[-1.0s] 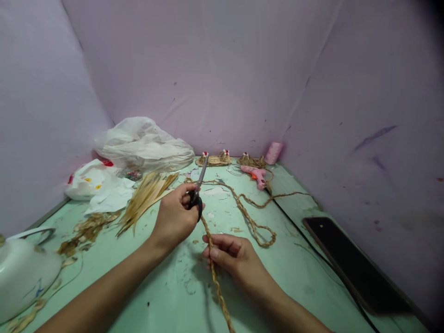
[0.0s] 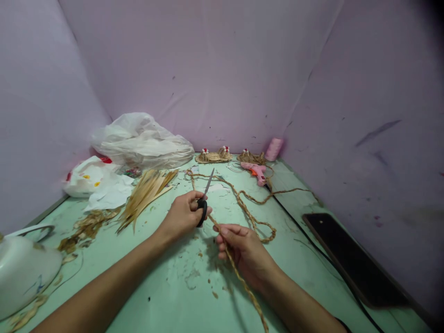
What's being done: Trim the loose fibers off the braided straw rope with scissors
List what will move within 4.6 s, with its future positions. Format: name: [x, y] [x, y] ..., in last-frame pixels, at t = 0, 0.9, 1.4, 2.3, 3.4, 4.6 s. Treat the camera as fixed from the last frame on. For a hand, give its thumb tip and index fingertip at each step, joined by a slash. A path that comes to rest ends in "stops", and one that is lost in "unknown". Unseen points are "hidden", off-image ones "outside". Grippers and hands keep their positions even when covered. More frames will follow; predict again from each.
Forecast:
black-handled scissors: [205, 198] [206, 219] [206, 220] [203, 207] [183, 187] [193, 214]
braided straw rope: [214, 222] [232, 207] [231, 205] [231, 204] [201, 220] [215, 213]
left hand: [213, 210]/[207, 202] [192, 232]/[209, 213] [188, 230]/[207, 220] [192, 222]/[204, 213] [193, 195]/[188, 184] [205, 211]/[205, 213]
right hand: [220, 228]/[217, 228] [237, 213]/[236, 211] [237, 212]/[236, 210] [238, 213]/[236, 210] [214, 240]/[210, 236] [219, 232]/[214, 223]

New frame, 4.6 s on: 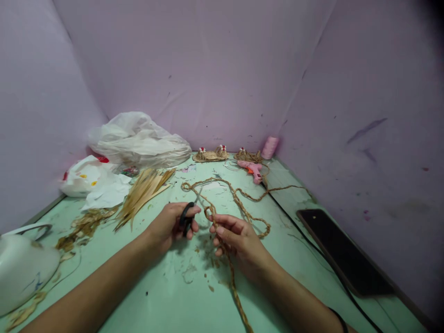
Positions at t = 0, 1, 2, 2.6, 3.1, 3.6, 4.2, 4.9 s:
black-handled scissors: [190, 211] [178, 188] [196, 208] [205, 222] [203, 223] [200, 217] stops
braided straw rope: [211, 209] [196, 222] [222, 208] [225, 206] [227, 207] [222, 208] [217, 207] [219, 206]
left hand: [201, 208]/[202, 210] [193, 197]/[180, 184] [201, 220]/[202, 206] [191, 235]/[208, 212] [186, 234]/[207, 227] [187, 228]/[205, 209] [185, 231]/[206, 211] [186, 230]/[206, 216]
right hand: [214, 227]/[210, 219] [202, 256]/[207, 245] [219, 220]/[219, 220] [218, 226]/[220, 218] [217, 225]/[220, 224] [221, 221]/[220, 218] [220, 223]/[217, 224] [220, 222]/[217, 223]

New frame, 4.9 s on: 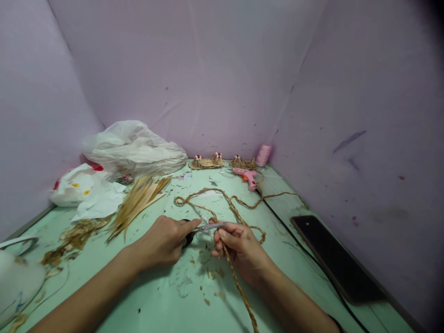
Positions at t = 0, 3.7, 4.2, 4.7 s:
black-handled scissors: [197, 229] hidden [134, 222] [134, 222]
braided straw rope: [214, 216] [201, 199] [207, 209] hidden

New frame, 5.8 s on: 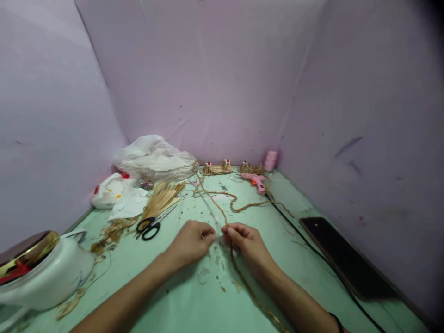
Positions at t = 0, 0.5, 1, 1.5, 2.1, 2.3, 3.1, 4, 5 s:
black-handled scissors: [156, 221] [160, 217] [172, 212] [210, 237] [210, 239] [210, 239] [212, 235] stops
left hand: [209, 235]/[210, 240] [151, 227]/[155, 221] [177, 207]/[184, 208] [201, 249]/[211, 229] [196, 250]/[213, 232] [196, 250]/[213, 236] [204, 248]/[213, 227] [201, 247]/[214, 228] [200, 245]/[215, 228]
right hand: [224, 229]/[222, 232] [223, 231]/[222, 228] [223, 235]/[222, 231] [226, 236]/[224, 233] [225, 240]/[224, 236] [226, 239]/[226, 238] [229, 230]/[228, 233] stops

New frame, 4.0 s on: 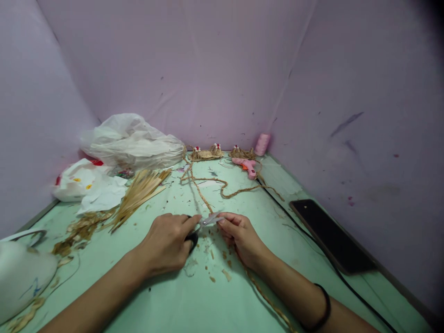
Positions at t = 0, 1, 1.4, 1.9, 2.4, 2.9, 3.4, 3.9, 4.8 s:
black-handled scissors: [200, 226] [199, 224] [198, 224] [189, 208] [188, 209] [198, 192] [199, 184] [192, 182] [198, 206]
braided straw rope: [209, 206] [210, 206] [211, 205] [212, 207] [209, 205] [212, 207] [210, 204] [207, 208] [220, 200]
left hand: [187, 239]/[201, 217] [185, 236]/[202, 217] [185, 237]/[199, 213] [187, 226]/[195, 210] [192, 223]/[191, 210] [208, 187]/[204, 189] [210, 189]/[205, 182] [202, 187]/[199, 177] [191, 222]/[197, 207]
right hand: [216, 219]/[212, 220] [216, 221]/[213, 225] [215, 221]/[212, 220] [217, 221]/[213, 217] [220, 218]/[212, 212] [212, 225]/[214, 223] [214, 220]/[209, 221] [218, 238]/[209, 218] [221, 215]/[221, 211]

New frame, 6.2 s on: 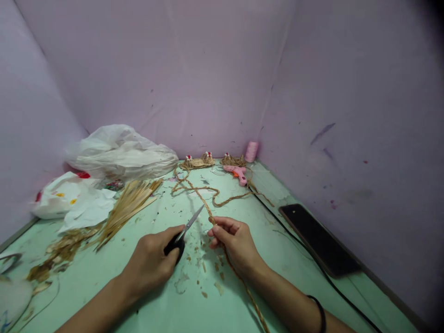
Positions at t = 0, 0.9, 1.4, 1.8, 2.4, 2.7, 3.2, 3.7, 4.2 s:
black-handled scissors: [185, 231] [178, 224] [181, 227] [189, 234] [190, 235] [188, 237] [188, 236] [185, 231] [178, 222]
braided straw rope: [208, 209] [210, 211] [216, 210] [198, 214] [197, 219] [196, 220] [194, 220] [199, 225] [199, 217]
left hand: [174, 248]/[187, 229] [170, 241]/[181, 224] [172, 243]/[182, 226] [178, 253]/[185, 228] [178, 253]/[187, 229] [174, 252]/[188, 228] [177, 254]/[189, 228] [174, 245]/[188, 228] [179, 236]/[179, 219]
right hand: [210, 226]/[209, 219] [214, 227]/[213, 221] [224, 215]/[219, 215] [211, 226]/[204, 223] [209, 229]/[203, 234] [208, 230]/[200, 234] [206, 233]/[199, 236] [207, 230]/[199, 232] [209, 237]/[202, 228]

